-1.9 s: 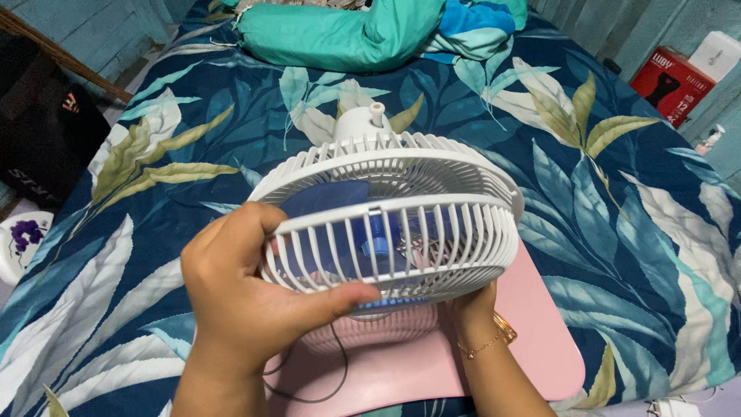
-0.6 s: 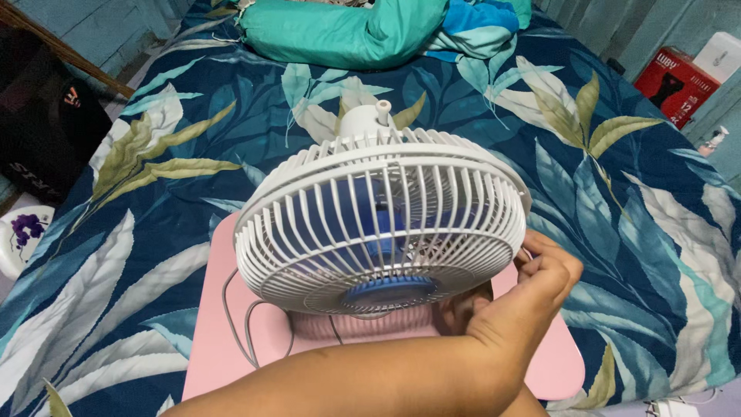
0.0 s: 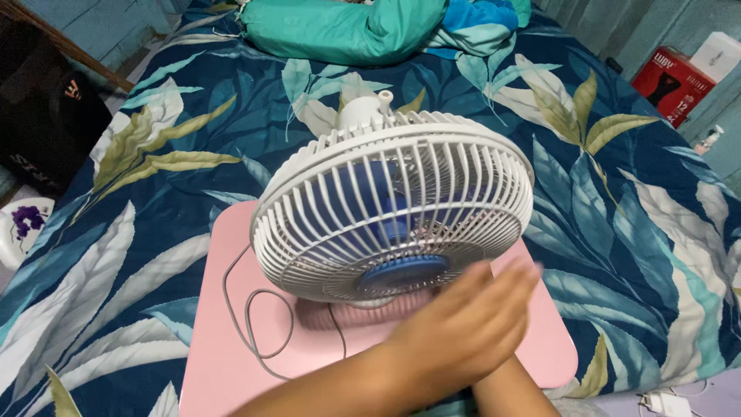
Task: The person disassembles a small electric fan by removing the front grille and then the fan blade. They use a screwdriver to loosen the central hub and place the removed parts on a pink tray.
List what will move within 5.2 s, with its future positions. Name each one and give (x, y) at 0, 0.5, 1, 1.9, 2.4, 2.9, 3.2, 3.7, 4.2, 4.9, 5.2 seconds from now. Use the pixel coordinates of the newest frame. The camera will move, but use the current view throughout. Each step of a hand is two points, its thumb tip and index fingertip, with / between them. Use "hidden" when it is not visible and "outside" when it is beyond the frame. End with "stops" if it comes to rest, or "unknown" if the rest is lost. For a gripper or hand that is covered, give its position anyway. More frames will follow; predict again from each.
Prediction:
white round front fan grille with blue center cap: (393, 225) (394, 219) (395, 215) (398, 211) (418, 210) (401, 213) (400, 222) (391, 218) (387, 217) (389, 228) (383, 226)
left hand: (501, 337)/(512, 301) (321, 296)/(260, 254) (281, 281)/(268, 250) (309, 269)/(312, 246) (308, 274)/(313, 262) (322, 285)/(296, 237) (345, 310)/(318, 266) (396, 300)/(397, 273) (365, 290)/(425, 275) (516, 310)/(526, 261) (534, 236)/(524, 170)
right hand: (465, 258)/(454, 237) (414, 307)/(444, 278) (346, 354)/(341, 344) (307, 313)/(266, 286) (312, 307)/(296, 282) (354, 376)/(328, 370) (457, 292)/(466, 267) (434, 271)/(439, 243) (430, 275)/(434, 257) (429, 278)/(432, 264) (429, 286)/(432, 270)

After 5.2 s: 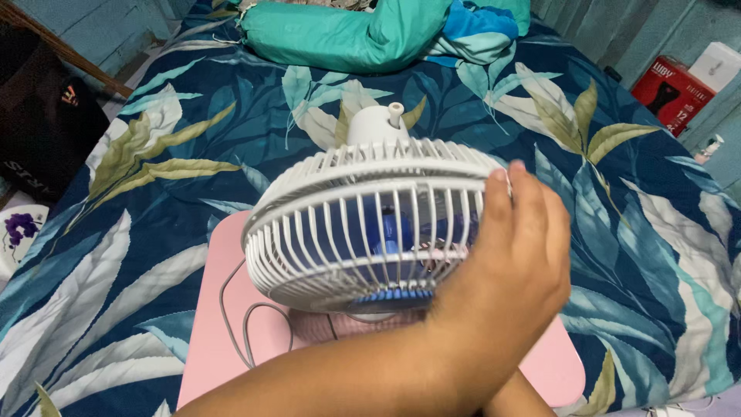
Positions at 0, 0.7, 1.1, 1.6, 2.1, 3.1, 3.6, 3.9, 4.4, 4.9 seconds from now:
white round front fan grille with blue center cap: (388, 248) (386, 250) (379, 290) (382, 270) (380, 255) (377, 260) (374, 271) (377, 273) stops
left hand: (541, 261)/(531, 194) (545, 296)/(555, 234) (551, 318)/(536, 241) (488, 307)/(485, 243) (486, 285)/(471, 228) (491, 307)/(489, 219) (468, 317)/(481, 235) (474, 319)/(485, 240) (472, 326)/(482, 250) (466, 332)/(480, 255)
right hand: (430, 302)/(433, 286) (492, 252)/(499, 225) (492, 261)/(499, 232) (490, 282)/(494, 250) (490, 272)/(489, 237) (466, 288)/(470, 226) (459, 295)/(465, 230) (449, 294)/(456, 225) (464, 282)/(465, 226) (445, 300)/(452, 230)

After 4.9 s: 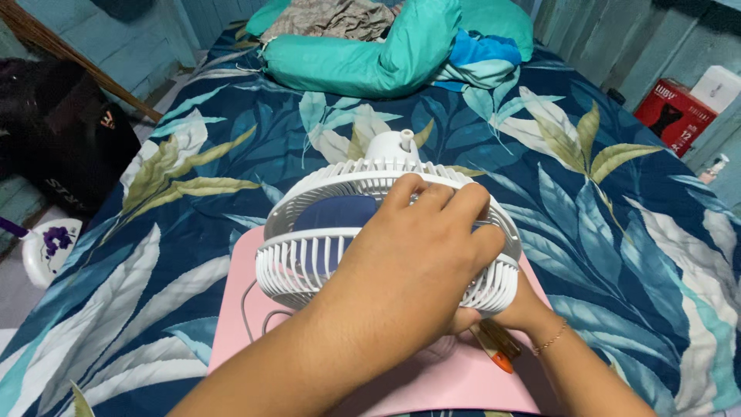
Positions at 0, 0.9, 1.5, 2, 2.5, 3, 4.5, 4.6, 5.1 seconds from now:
white desk fan with blue blades: (391, 224) (391, 227) (401, 223) (404, 224) (402, 221) (408, 220) (397, 222) stops
white round front fan grille with blue center cap: (386, 275) (390, 263) (404, 263) (408, 285) (401, 252) (408, 254) (396, 297) (401, 304) (450, 383)
left hand: (466, 326)/(477, 255) (247, 287)/(273, 252) (316, 322)/(305, 294) (346, 330)/(326, 301) (333, 328)/(327, 295) (331, 328)/(328, 295) (270, 355)/(301, 307) (282, 348)/(317, 314) (340, 401)/(338, 369)
right hand: (452, 307)/(459, 240) (466, 323)/(462, 285) (464, 329)/(467, 277) (415, 304)/(421, 276) (407, 306)/(411, 286) (404, 303)/(403, 291) (537, 310)/(506, 278) (535, 320)/(499, 278) (553, 325)/(500, 305)

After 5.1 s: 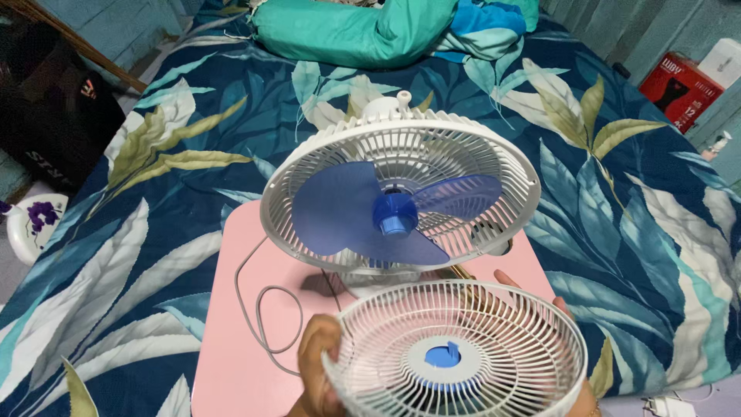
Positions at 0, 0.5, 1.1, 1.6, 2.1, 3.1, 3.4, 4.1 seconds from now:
white desk fan with blue blades: (397, 200) (397, 200) (402, 199) (344, 202) (308, 211) (337, 202) stops
white round front fan grille with blue center cap: (452, 357) (445, 348) (467, 341) (472, 336) (472, 332) (475, 321) (480, 296) (463, 294)
left hand: (342, 376)/(339, 344) (334, 307)/(330, 288) (401, 228)/(386, 201) (383, 235)/(368, 210) (366, 232)/(348, 210) (412, 406)/(420, 318) (461, 390)/(471, 355) (447, 322)/(473, 288)
right hand: (556, 299)/(502, 280) (539, 330)/(503, 285) (563, 324)/(530, 278) (570, 320)/(534, 274) (565, 313)/(533, 270) (570, 298)/(536, 258) (599, 270)/(549, 251) unknown

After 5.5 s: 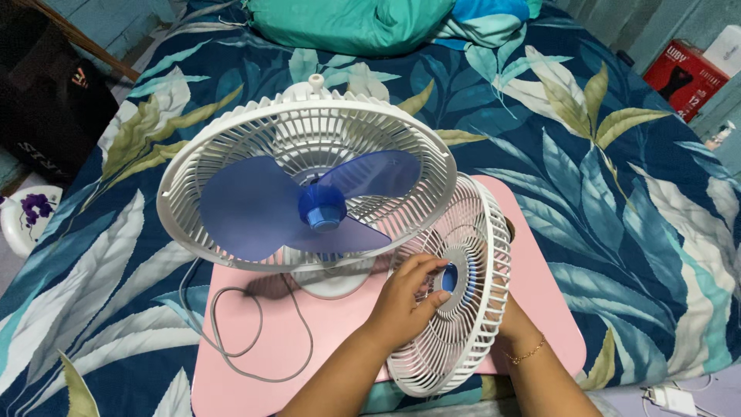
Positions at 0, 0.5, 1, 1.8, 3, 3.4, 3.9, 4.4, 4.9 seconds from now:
white round front fan grille with blue center cap: (452, 284) (452, 285) (453, 285) (454, 289) (450, 297) (453, 301) (454, 297) (453, 292) (452, 291)
left hand: (447, 297)/(446, 264) (447, 297)/(444, 264) (450, 297)/(449, 267) (451, 300)/(448, 300) (456, 312)/(440, 306) (461, 326)/(439, 310) (454, 301)/(445, 298) (453, 299)/(441, 272) (450, 299)/(438, 268)

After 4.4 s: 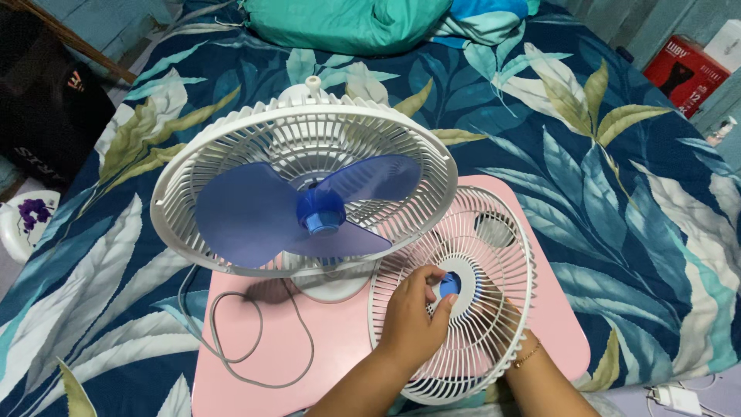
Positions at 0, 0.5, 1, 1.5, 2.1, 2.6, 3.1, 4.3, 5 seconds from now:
white round front fan grille with blue center cap: (453, 292) (451, 291) (450, 300) (448, 289) (453, 288) (455, 292) (461, 286) (460, 276) (470, 282)
left hand: (452, 299)/(440, 272) (449, 299)/(437, 268) (453, 309)/(436, 284) (450, 291)/(436, 270) (455, 297)/(448, 274) (456, 303)/(447, 274) (456, 323)/(451, 279) (435, 375)/(459, 354) (425, 381)/(454, 363)

